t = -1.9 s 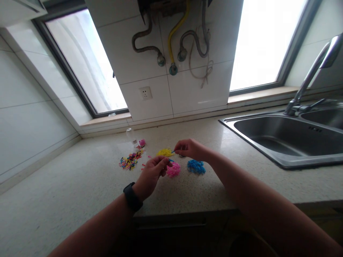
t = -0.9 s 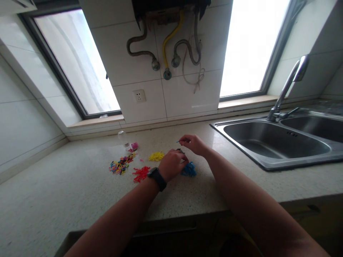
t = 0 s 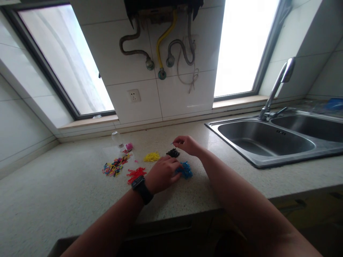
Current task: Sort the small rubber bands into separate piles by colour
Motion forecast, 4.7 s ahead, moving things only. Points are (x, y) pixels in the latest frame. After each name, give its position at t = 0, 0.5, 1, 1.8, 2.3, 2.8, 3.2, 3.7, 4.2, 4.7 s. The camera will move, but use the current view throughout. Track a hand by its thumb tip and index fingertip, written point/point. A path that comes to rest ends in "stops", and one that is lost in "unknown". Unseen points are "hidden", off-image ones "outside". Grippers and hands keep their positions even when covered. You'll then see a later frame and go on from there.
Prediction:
small blue rubber band: (171, 143) (170, 145) (170, 145) (162, 150) (160, 153) (170, 153) (182, 160) hidden hidden hidden
left hand: (181, 175)/(183, 171) (199, 206)/(199, 181) (199, 226)/(202, 193) (172, 237)/(184, 212) (170, 236)/(183, 211) stops
right hand: (174, 144)/(173, 144) (173, 145)/(172, 146) (172, 145)/(171, 146) (164, 150)/(163, 152) (162, 150)/(163, 155) (170, 151)/(172, 155) (184, 159)/(185, 161) (181, 159)/(185, 162) (180, 144)/(181, 147) (179, 147)/(180, 148)

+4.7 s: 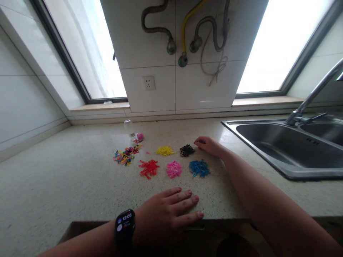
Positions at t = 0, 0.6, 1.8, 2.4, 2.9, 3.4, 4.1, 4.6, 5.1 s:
small pink rubber band: (147, 152) (147, 152) (147, 152) (145, 152) (150, 148) (162, 158) (161, 160) (163, 162) (166, 162)

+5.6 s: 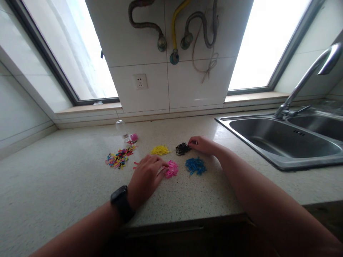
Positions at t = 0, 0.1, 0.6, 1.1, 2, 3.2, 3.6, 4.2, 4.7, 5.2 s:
small red rubber band: hidden hidden hidden hidden (133, 149) (162, 147) (163, 149) (165, 147) (164, 147) (152, 148)
left hand: (167, 169)/(168, 168) (166, 170)/(168, 169) (168, 183)/(174, 173) (186, 232)/(195, 222) (187, 229)/(193, 218) (186, 223)/(193, 219) stops
right hand: (189, 145)/(189, 146) (190, 145)/(189, 146) (190, 143)/(190, 144) (181, 139)/(179, 140) (132, 153)/(135, 151) (167, 148)/(167, 149) (169, 151)/(168, 150) (169, 146)/(166, 149) (169, 147)/(167, 149) (164, 155)/(153, 153)

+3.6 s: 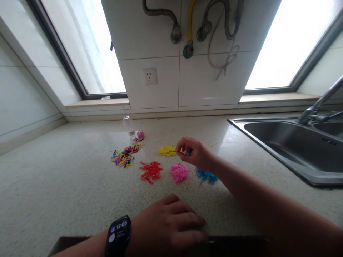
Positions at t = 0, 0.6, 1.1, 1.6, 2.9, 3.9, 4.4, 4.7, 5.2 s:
small red rubber band: (173, 151) (176, 149) (174, 149) (161, 150) hidden hidden hidden hidden hidden
left hand: (200, 246)/(208, 238) (199, 244)/(207, 235) (198, 245)/(206, 236) (200, 245)/(206, 236) (198, 246)/(206, 237) (142, 151)/(148, 145) (130, 144)/(135, 141) (132, 144)/(137, 142) (133, 142)/(137, 142)
right hand: (179, 153)/(178, 153) (180, 149)/(176, 152) (180, 150)/(178, 152) (173, 158)/(162, 155) (187, 140)/(180, 136) (194, 138)/(190, 139) (193, 138)/(190, 139) unknown

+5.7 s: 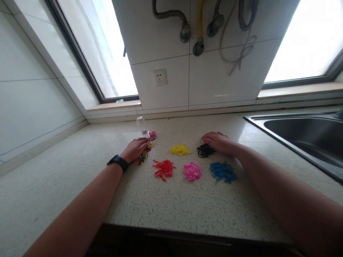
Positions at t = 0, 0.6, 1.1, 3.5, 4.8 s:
small red rubber band: hidden hidden (149, 144) (168, 151) hidden
left hand: (147, 143)/(150, 141) (147, 144)/(151, 140) (148, 143)/(151, 140) (166, 153)/(163, 150) (156, 152)/(157, 152)

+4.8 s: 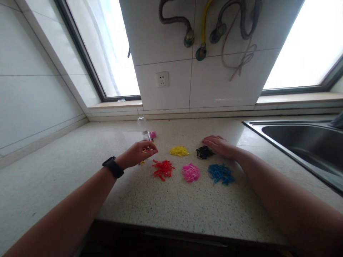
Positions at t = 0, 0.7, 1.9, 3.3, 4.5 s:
small yellow rubber band: hidden hidden (151, 141) (190, 125) (179, 148)
left hand: (156, 152)/(157, 152) (131, 141)/(133, 144) (132, 140)/(134, 143) (134, 143)/(134, 147) (135, 144)/(135, 147)

